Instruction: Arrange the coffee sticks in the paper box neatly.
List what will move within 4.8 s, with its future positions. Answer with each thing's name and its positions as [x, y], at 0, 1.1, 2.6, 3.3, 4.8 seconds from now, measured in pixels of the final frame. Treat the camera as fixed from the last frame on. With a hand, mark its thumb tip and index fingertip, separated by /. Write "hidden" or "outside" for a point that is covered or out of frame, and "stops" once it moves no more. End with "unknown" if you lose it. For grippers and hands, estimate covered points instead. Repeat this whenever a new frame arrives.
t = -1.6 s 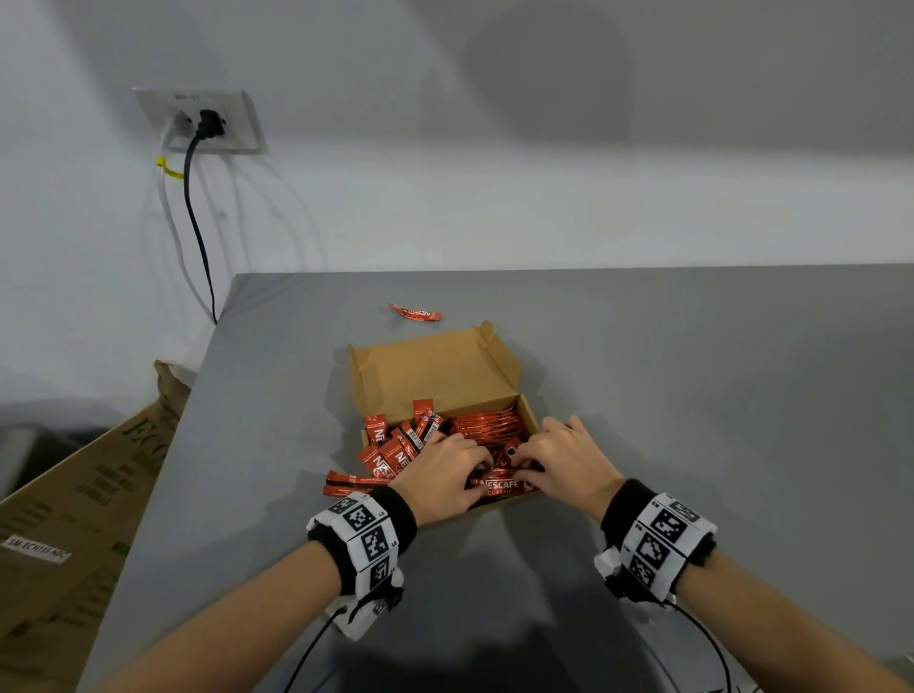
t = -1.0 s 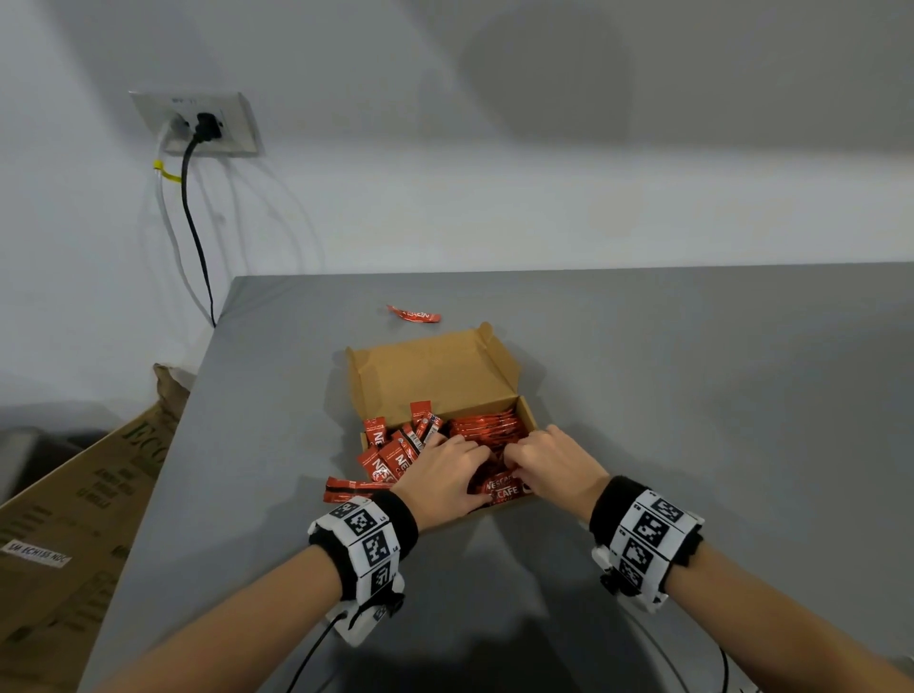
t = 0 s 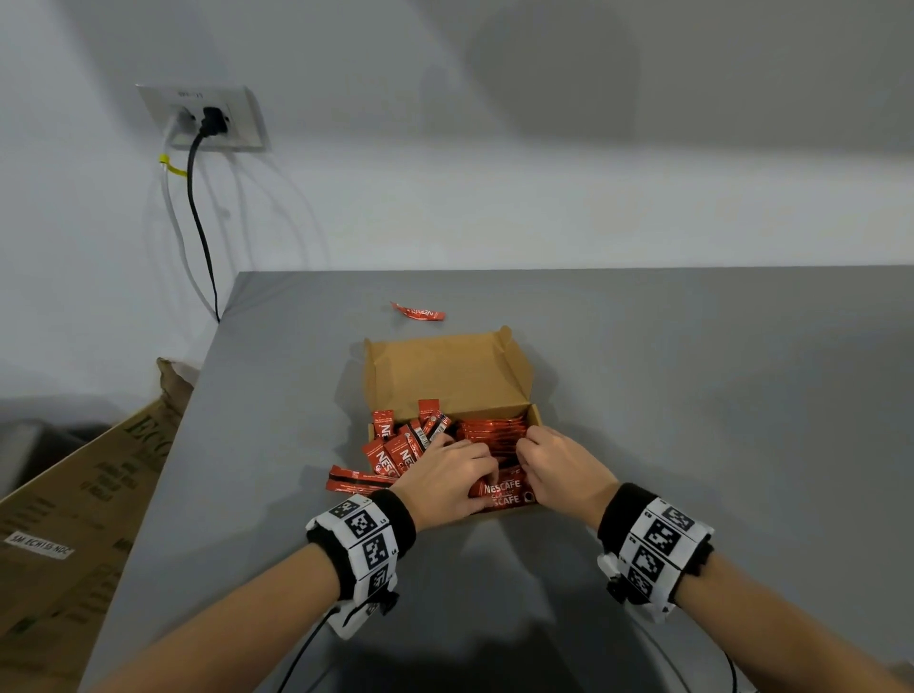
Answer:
left hand: [498, 492]/[495, 475] [490, 478]/[498, 459] [492, 481]/[499, 464] [490, 475]/[499, 455] [493, 451]/[494, 455]
right hand: [523, 459]/[519, 462] [514, 529]/[522, 510] [529, 484]/[524, 461] [519, 472]/[520, 463] [520, 489]/[515, 457]

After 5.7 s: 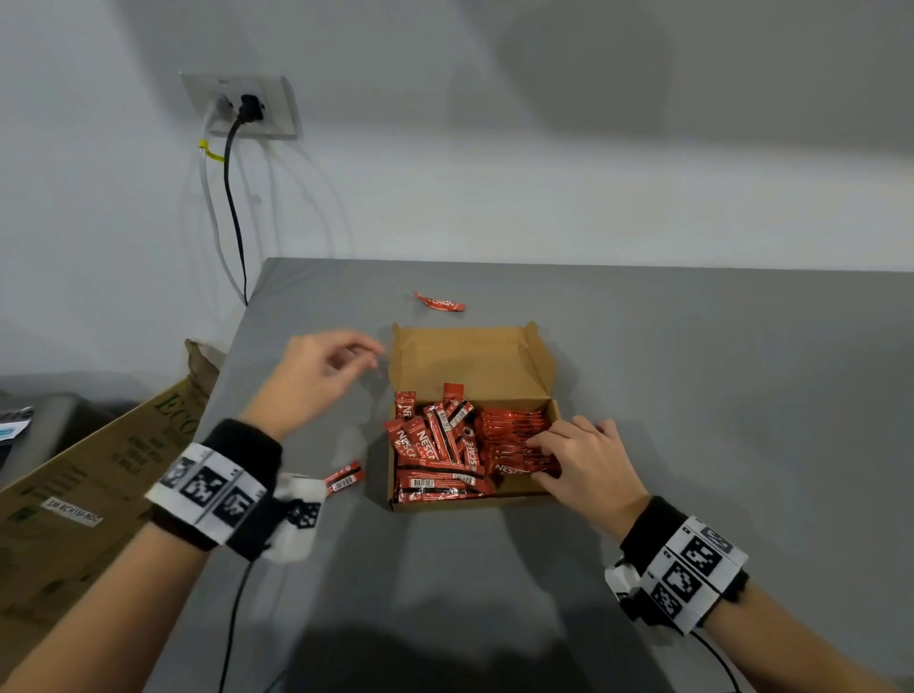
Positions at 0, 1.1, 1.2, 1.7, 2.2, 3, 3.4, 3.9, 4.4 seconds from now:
red Nescafe coffee stick: [340, 480] [453, 364] [475, 396] [491, 406] [498, 407] [506, 431] [510, 400] [515, 452] [501, 474]
left hand: [371, 359]/[386, 351] [441, 362]/[435, 354] [461, 389]/[455, 384] [467, 406]/[473, 392] [487, 447]/[495, 438] [481, 423]/[481, 417] [480, 401]/[482, 399] [481, 427]/[488, 418] [497, 468]/[490, 450]
right hand: [533, 489]/[531, 457] [497, 410]/[500, 359] [488, 413]/[484, 377] [517, 411]/[509, 399] [501, 410]/[501, 417] [525, 440]/[502, 421] [509, 414]/[525, 372] [526, 464]/[528, 451] [522, 470]/[514, 469]

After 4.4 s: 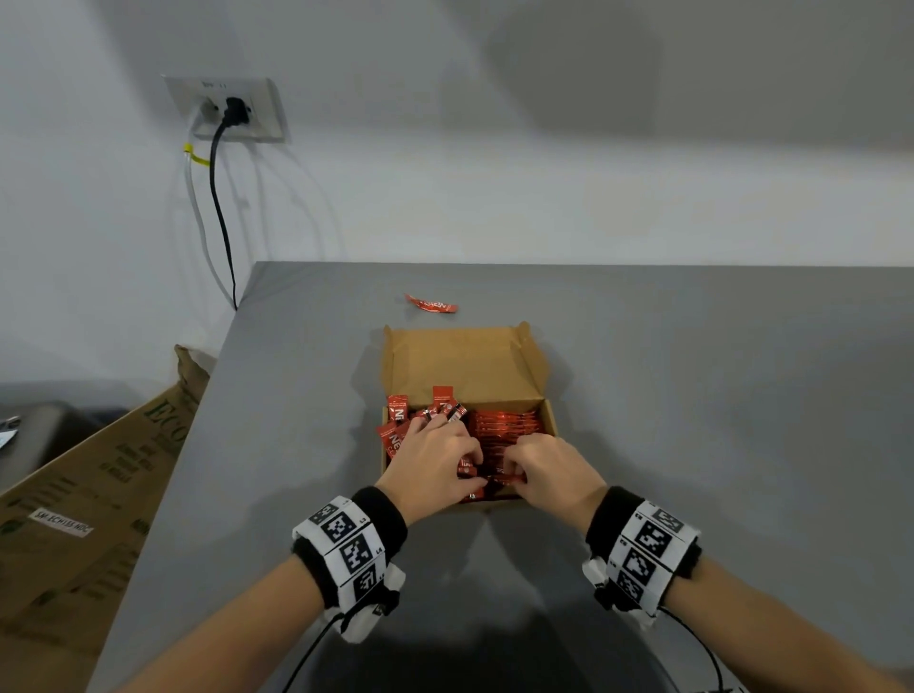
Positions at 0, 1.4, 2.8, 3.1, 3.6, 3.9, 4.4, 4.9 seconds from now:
red Nescafe coffee stick: hidden hidden [482, 412] [484, 438] [501, 450] [511, 462] [505, 483] [509, 490]
left hand: [491, 471]/[484, 453] [476, 475]/[478, 462] [453, 415]/[453, 408] [465, 418]/[472, 404] [477, 438]/[490, 428] [497, 468]/[495, 448] [499, 478]/[498, 455] [497, 480]/[494, 478]
right hand: [516, 473]/[509, 472] [510, 475]/[508, 466] [496, 408]/[500, 376] [497, 435]/[488, 426] [515, 447]/[511, 441] [528, 476]/[529, 469] [533, 475]/[521, 481] [527, 477]/[520, 473]

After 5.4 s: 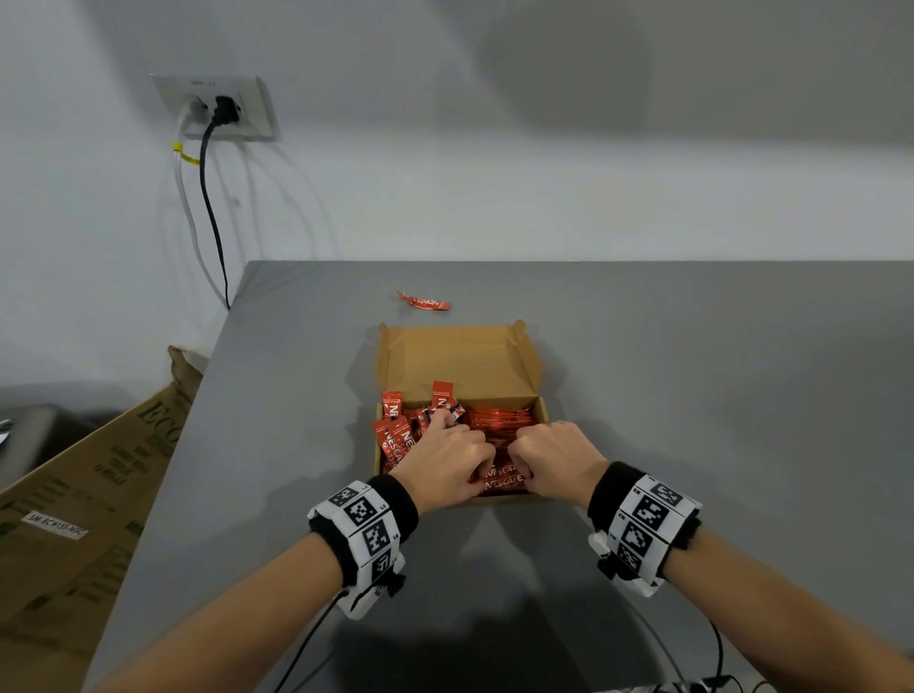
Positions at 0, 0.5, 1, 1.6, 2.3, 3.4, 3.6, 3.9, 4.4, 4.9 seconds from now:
left hand: [489, 471]/[484, 464] [487, 485]/[479, 478] [489, 469]/[497, 457] [491, 468]/[498, 461] [495, 471]/[495, 458] [478, 449]/[481, 449] [452, 409]/[456, 406] [452, 401]/[448, 371] [456, 394]/[462, 360] [445, 401]/[461, 375]
right hand: [525, 462]/[523, 466] [509, 473]/[509, 465] [531, 514]/[528, 488] [514, 471]/[514, 470] [531, 458]/[524, 459] [531, 483]/[537, 451] [521, 513]/[537, 474] [509, 502]/[523, 474] [500, 485]/[524, 478] [494, 486]/[501, 474]

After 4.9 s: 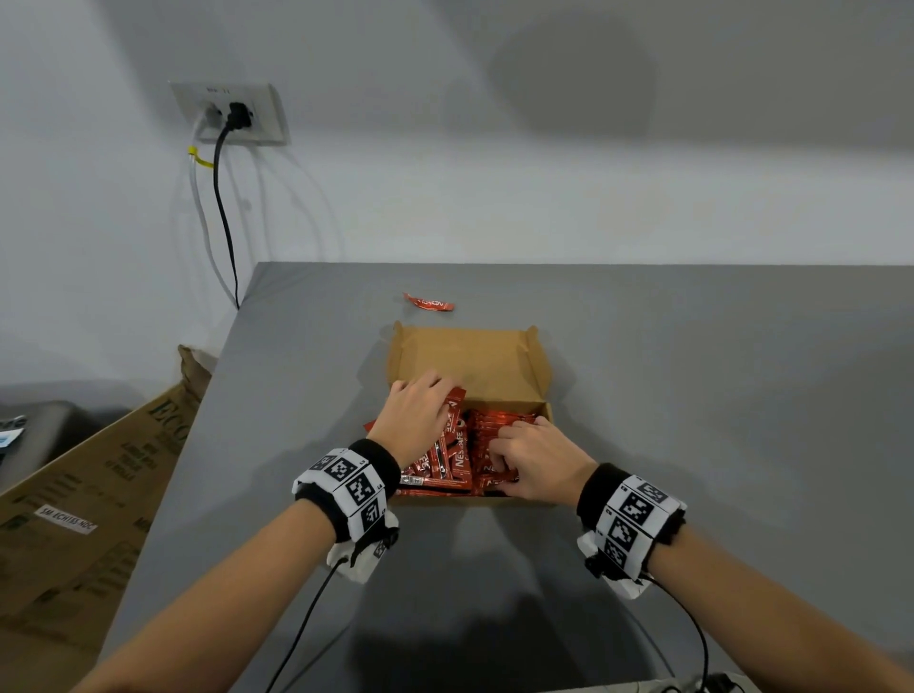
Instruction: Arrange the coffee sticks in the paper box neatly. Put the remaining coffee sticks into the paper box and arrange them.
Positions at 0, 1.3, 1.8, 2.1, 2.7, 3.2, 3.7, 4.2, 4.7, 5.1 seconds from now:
red Nescafe coffee stick: [430, 304] [430, 304] [430, 304] [430, 304] [430, 304] [430, 304] [433, 304] [410, 288] [483, 400] [481, 409]
left hand: [448, 398]/[464, 373] [496, 475]/[492, 452] [496, 475]/[488, 463] [492, 473]/[485, 466] [476, 417]/[463, 424] [423, 350]/[425, 356] [413, 308]/[423, 300] [401, 294]/[403, 294] [470, 400]/[477, 396] [451, 410]/[463, 407]
right hand: [495, 482]/[502, 471] [499, 472]/[499, 459] [532, 476]/[541, 453] [536, 471]/[542, 459] [587, 414]/[579, 417] [521, 426]/[510, 414] [529, 432]/[518, 416] [520, 418]/[514, 408] [498, 390]/[491, 387] [504, 398]/[501, 401]

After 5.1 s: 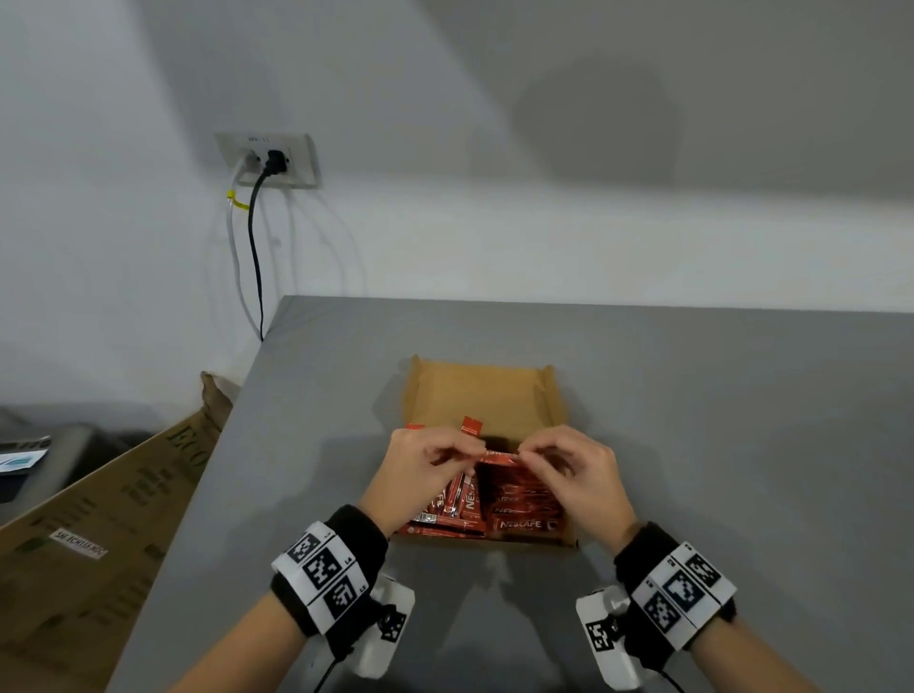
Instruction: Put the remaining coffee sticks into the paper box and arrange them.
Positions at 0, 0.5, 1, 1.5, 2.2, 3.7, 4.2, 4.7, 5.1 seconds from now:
red Nescafe coffee stick: [500, 459] [495, 482] [505, 466] [523, 424] [511, 521] [505, 541] [517, 537] stops
left hand: [469, 458]/[482, 456] [459, 460]/[491, 458] [479, 452]/[478, 452] [502, 438]/[494, 445] [483, 506]/[494, 489] [500, 526]/[488, 520] [502, 524]/[492, 516] [502, 523]/[491, 520] [515, 534]/[498, 514]
right hand: [523, 449]/[521, 451] [496, 491]/[492, 491] [509, 476]/[511, 449] [517, 437]/[521, 429] [524, 516]/[509, 511] [513, 537]/[521, 539] [533, 526]/[531, 524] [547, 521]/[545, 519] [543, 531]/[543, 524]

